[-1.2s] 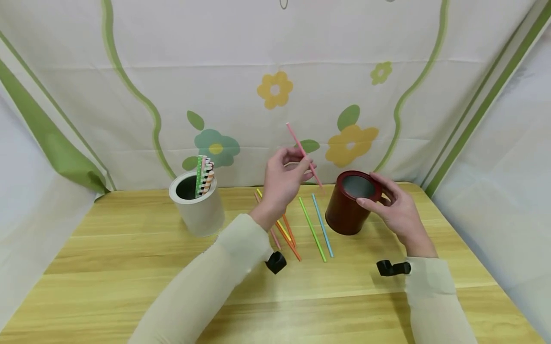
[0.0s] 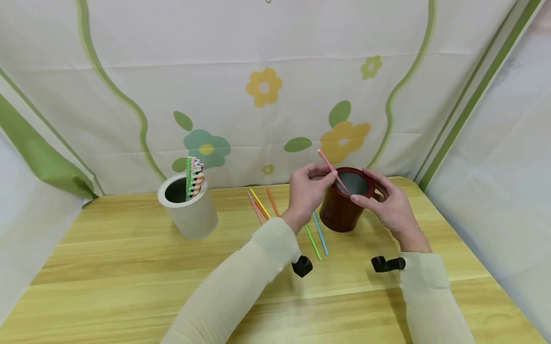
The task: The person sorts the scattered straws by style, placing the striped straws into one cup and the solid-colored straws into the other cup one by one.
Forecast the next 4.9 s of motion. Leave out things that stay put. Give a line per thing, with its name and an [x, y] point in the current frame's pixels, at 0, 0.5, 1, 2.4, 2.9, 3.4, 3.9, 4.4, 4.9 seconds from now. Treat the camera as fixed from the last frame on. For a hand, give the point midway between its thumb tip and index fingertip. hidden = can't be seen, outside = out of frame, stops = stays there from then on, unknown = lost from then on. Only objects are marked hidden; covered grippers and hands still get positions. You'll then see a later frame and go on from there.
pink straw: [258, 215] [258, 215] [258, 215] [258, 215] [258, 215] [258, 215] [265, 225] stops
left hand: [338, 171] [338, 170] [340, 170] [268, 195] [254, 205] [257, 206] [259, 209] [258, 210] [253, 204]

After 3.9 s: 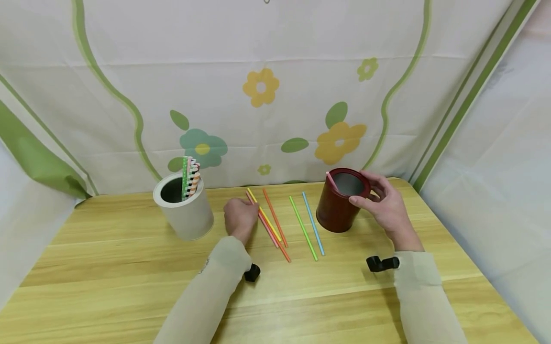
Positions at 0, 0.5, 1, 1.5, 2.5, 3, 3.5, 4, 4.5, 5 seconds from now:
pink straw: [264, 225] [263, 224] [260, 224] [254, 213] [279, 185] [303, 165] [314, 166] [326, 173] [329, 176] [328, 177]
left hand: [255, 209] [255, 211] [250, 205] [245, 197] [276, 177] [295, 155] [310, 159] [327, 169] [332, 174] [329, 175]

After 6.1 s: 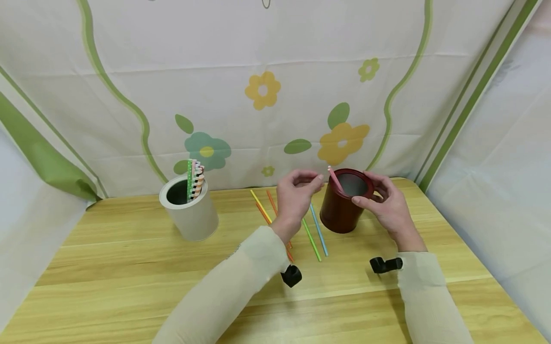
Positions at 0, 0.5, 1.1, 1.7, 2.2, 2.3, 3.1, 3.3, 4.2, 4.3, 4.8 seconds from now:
orange straw: [263, 214] [263, 214] [263, 214] [263, 214] [274, 229] [273, 229] [271, 231] [269, 231] [262, 228] [263, 224] [271, 204]
left hand: [322, 176] [289, 184] [261, 206] [265, 216] [267, 217] [267, 217] [264, 211] [263, 211] [254, 203] [254, 200] [261, 187]

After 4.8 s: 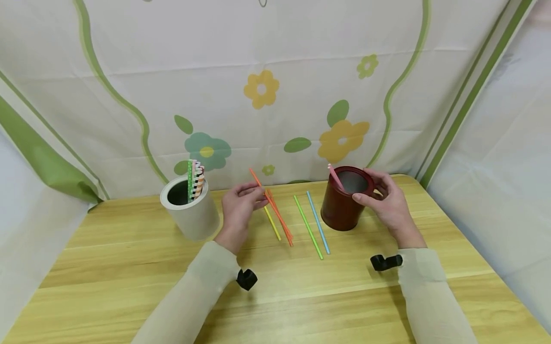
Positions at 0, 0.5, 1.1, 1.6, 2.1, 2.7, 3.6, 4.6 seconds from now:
orange straw: [271, 204] [283, 180] [305, 159] [315, 160] [319, 162] [331, 170] [337, 179] [336, 178]
left hand: [262, 186] [274, 164] [296, 149] [308, 150] [312, 152] [329, 165] [334, 176] [262, 210]

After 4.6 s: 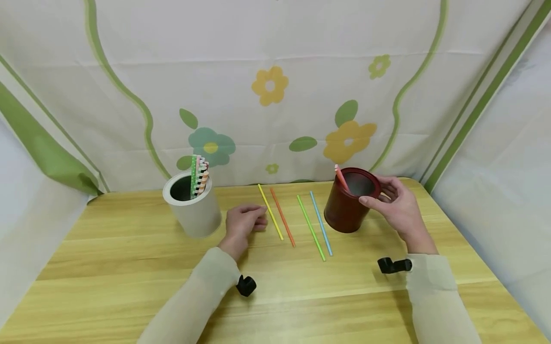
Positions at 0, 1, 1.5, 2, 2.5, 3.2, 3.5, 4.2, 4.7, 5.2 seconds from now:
yellow straw: [270, 212] [270, 212] [272, 210] [271, 209] [265, 206] [279, 193] [291, 182] [304, 157] [322, 158] [326, 156]
left hand: [265, 209] [269, 205] [267, 208] [266, 204] [258, 199] [275, 190] [287, 182] [303, 157] [320, 156] [325, 154]

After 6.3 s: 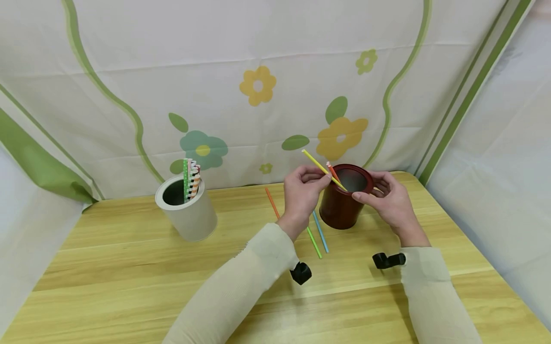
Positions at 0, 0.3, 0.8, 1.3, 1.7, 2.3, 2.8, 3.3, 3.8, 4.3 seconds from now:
yellow straw: [325, 171] [325, 172] [337, 178] stops
orange straw: [274, 206] [274, 206] [274, 206] [274, 206] [274, 206] [274, 206] [274, 206] [269, 215] stops
left hand: [330, 173] [330, 173] [332, 174] [320, 174] [291, 186] [270, 201] [274, 206] [273, 209] [272, 210] [269, 199]

